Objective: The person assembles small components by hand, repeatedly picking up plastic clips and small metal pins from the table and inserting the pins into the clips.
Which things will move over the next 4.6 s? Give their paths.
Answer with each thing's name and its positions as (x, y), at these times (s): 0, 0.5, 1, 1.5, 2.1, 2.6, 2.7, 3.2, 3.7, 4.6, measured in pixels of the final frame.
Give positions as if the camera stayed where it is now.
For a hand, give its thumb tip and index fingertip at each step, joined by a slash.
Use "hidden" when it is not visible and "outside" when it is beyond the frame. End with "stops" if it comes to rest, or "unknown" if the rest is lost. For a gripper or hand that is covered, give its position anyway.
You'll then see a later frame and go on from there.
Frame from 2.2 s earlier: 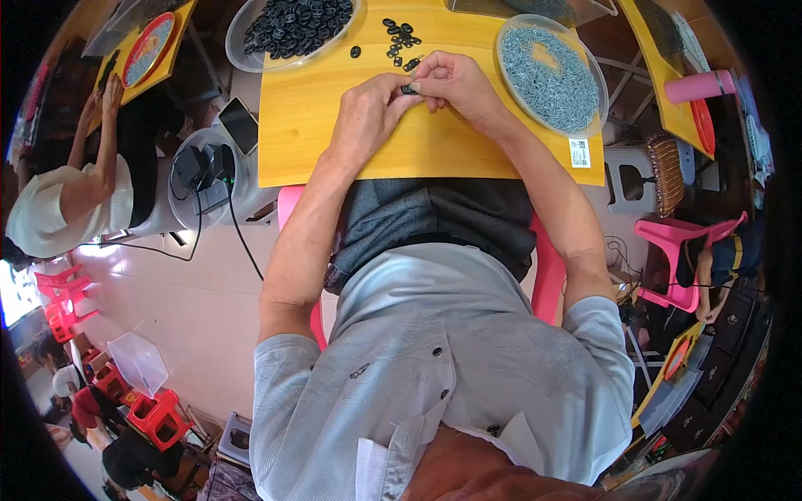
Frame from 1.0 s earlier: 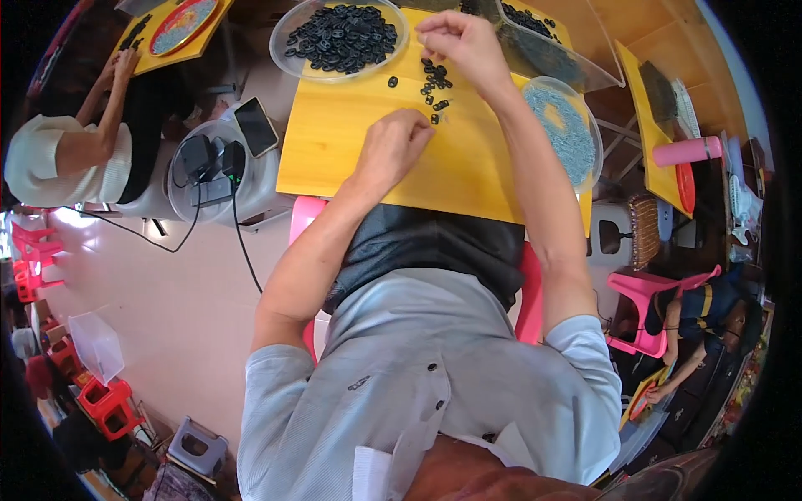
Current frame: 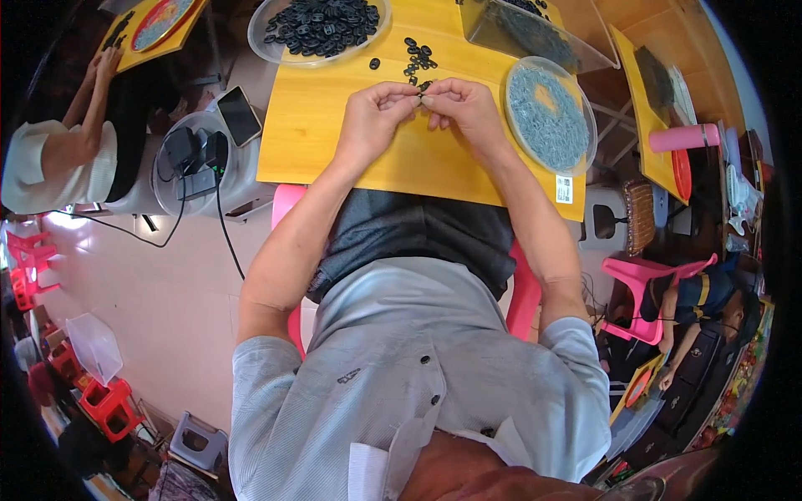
black plastic clip piece: (420, 96) (397, 84) (404, 90) (404, 90) (406, 90) (406, 91) (405, 91) (405, 99) (399, 102) hidden
left hand: (414, 99)/(416, 95) (394, 86)/(394, 77) (403, 94)/(403, 86) (403, 95)/(404, 86) (404, 96)/(404, 88) (405, 96)/(405, 84) (405, 96)/(406, 83) (418, 103)/(416, 95) (411, 103)/(407, 97) (420, 100)/(416, 100)
right hand: (427, 100)/(425, 95) (438, 100)/(440, 96) (443, 94)/(443, 92) (448, 80)/(449, 78) (460, 79)/(457, 80) (451, 85)/(453, 83) (450, 86)/(452, 83) (431, 100)/(430, 99) (442, 94)/(444, 91) (435, 108)/(435, 100)

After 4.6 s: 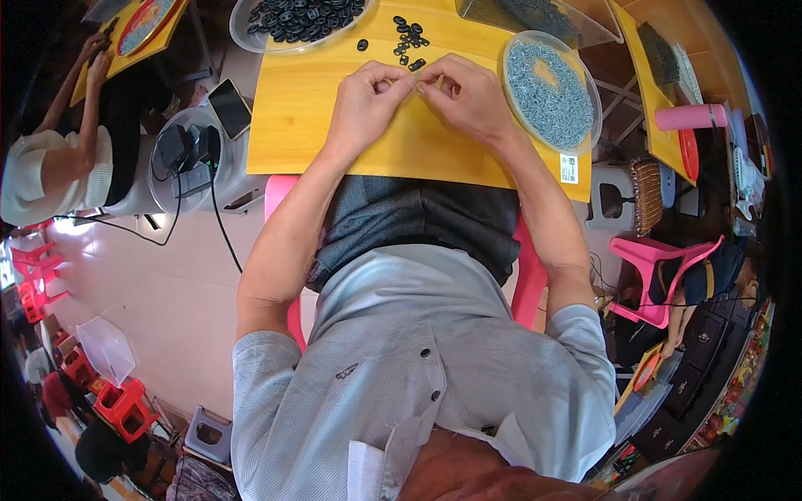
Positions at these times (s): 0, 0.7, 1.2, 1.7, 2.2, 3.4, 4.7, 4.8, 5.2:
black plastic clip piece: hidden hidden (409, 76) (411, 78) (411, 82) (356, 50) (395, 70) stops
black oval plastic clip piece: (362, 45) (362, 45) (362, 45) (362, 45) (362, 45) hidden (409, 68) stops
small metal pin: (416, 83) (422, 76) (416, 75) (417, 75) (416, 82) (361, 51) hidden hidden hidden
left hand: (412, 80)/(409, 80) (408, 80)/(412, 76) (406, 77)/(408, 70) (408, 79)/(410, 73) (407, 86)/(408, 80) (351, 52)/(349, 45) (392, 72)/(390, 64) stops
right hand: (428, 87)/(428, 79) (431, 78)/(434, 72) (427, 79)/(427, 72) (427, 79)/(426, 74) (423, 83)/(423, 82) (373, 59)/(375, 52) (419, 70)/(410, 64) stops

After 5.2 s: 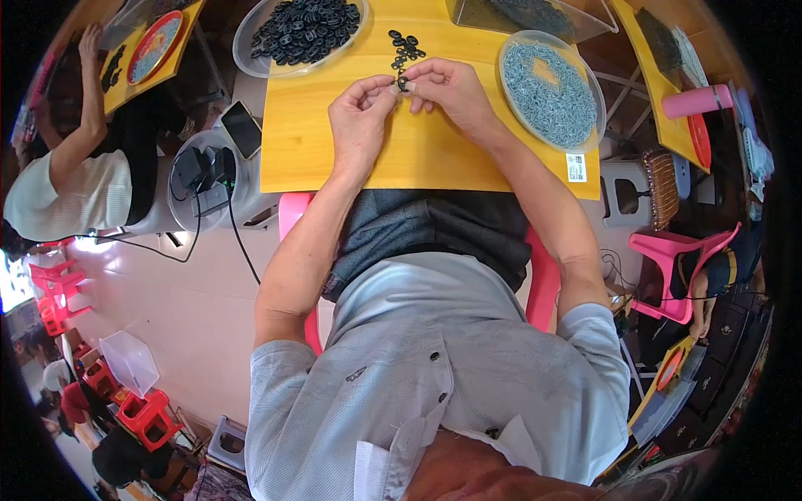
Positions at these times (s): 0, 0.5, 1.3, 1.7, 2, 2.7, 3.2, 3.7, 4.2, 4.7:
black plastic clip piece: (396, 84) (397, 84) (395, 84) (404, 91) (409, 96) (403, 106) (397, 93) (300, 55) hidden hidden
black oval plastic clip piece: (403, 84) (404, 83) (401, 84) (407, 91) (411, 96) (403, 105) (398, 93) (301, 51) hidden hidden
left hand: (394, 88)/(392, 80) (395, 91)/(395, 81) (394, 90)/(392, 83) (406, 96)/(402, 85) (416, 108)/(410, 86) (412, 113)/(407, 102) (410, 104)/(400, 92) (310, 57)/(299, 44) (385, 95)/(385, 81) (407, 103)/(407, 88)
right hand: (411, 85)/(404, 79) (415, 83)/(408, 78) (412, 84)/(405, 78) (414, 86)/(407, 81) (416, 88)/(414, 81) (412, 98)/(414, 84) (416, 94)/(418, 87) (431, 88)/(431, 80) (437, 81)/(439, 76) (423, 88)/(421, 78)

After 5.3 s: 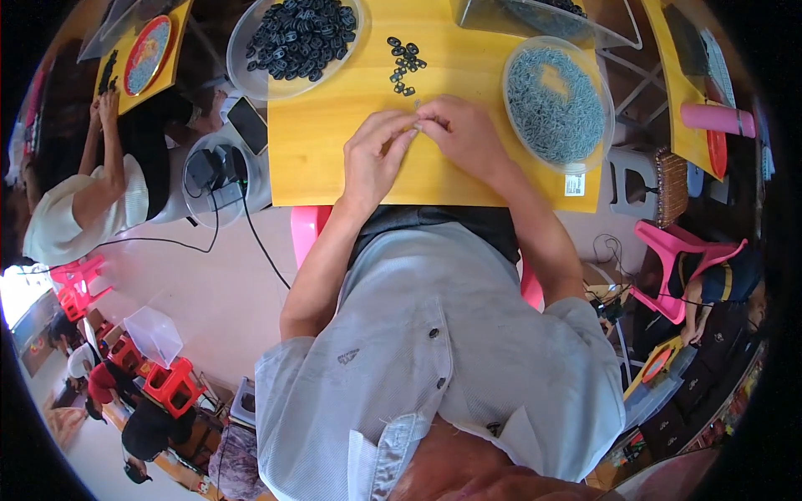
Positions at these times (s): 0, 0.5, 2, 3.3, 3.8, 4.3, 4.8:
black plastic clip piece: (401, 113) (390, 127) (402, 123) (394, 103) (392, 102) stops
black oval plastic clip piece: hidden hidden hidden hidden (430, 54) (408, 97) (405, 97)
left hand: (411, 131)/(414, 119) (389, 134)/(389, 122) (401, 127)/(400, 115) (390, 109)/(389, 98) (389, 108)/(388, 98) (386, 98)/(385, 90) (385, 100)/(384, 92)
right hand: (420, 123)/(423, 115) (431, 123)/(429, 116) (416, 123)/(415, 113) (423, 44)/(426, 41) (434, 55)/(428, 42) (414, 98)/(403, 86) (411, 104)/(402, 88)

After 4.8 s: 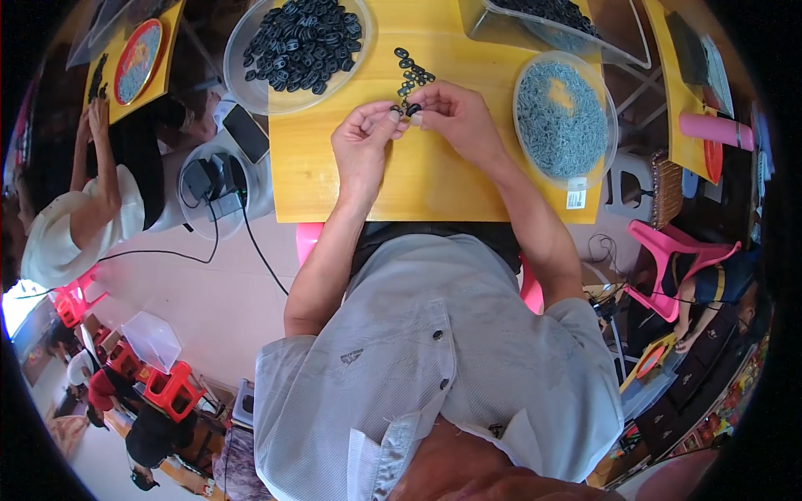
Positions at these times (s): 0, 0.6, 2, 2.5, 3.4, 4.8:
black plastic clip piece: (396, 110) (392, 108) (403, 110) (403, 111) (410, 118) (418, 135)
black oval plastic clip piece: (414, 110) (406, 114) (410, 109) (409, 109) (411, 116) (420, 134)
left hand: (393, 113)/(392, 104) (387, 112)/(386, 103) (399, 115)/(400, 108) (398, 118)/(398, 109) (407, 123)/(402, 110) (423, 141)/(417, 127)
right hand: (419, 118)/(411, 101) (418, 120)/(412, 111) (418, 112)/(414, 102) (418, 111)/(413, 102) (419, 115)/(413, 107) (425, 131)/(427, 125)

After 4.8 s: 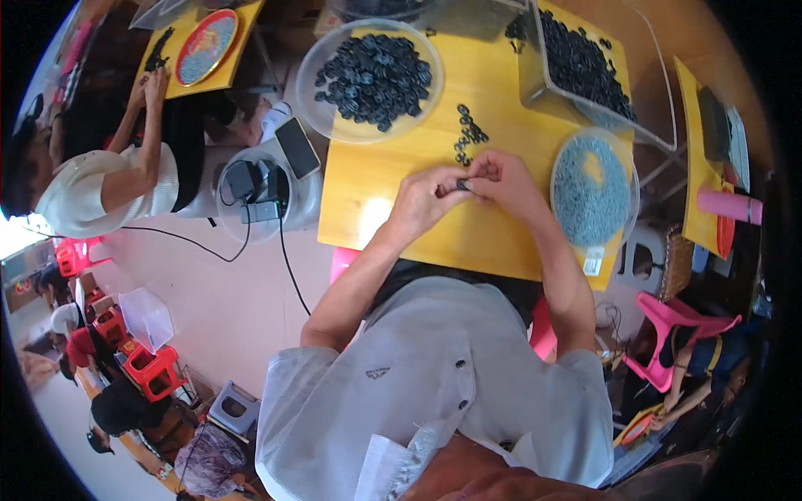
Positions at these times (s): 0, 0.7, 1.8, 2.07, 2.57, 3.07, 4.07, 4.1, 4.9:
black plastic clip piece: hidden (458, 142) (446, 159) (447, 161) (451, 164) stops
left hand: (466, 191)/(462, 178) (448, 165)/(446, 163) (446, 166)/(447, 154) (447, 166)/(447, 154) (454, 170)/(462, 162) (452, 172)/(455, 159) (454, 170)/(456, 161) (455, 170)/(456, 161) (452, 173)/(452, 166)
right hand: (469, 182)/(471, 178) (473, 133)/(468, 123) (490, 176)/(490, 171) (486, 178)/(488, 173) (485, 176)/(486, 172) (478, 173)/(480, 169) (469, 168)/(466, 163) stops

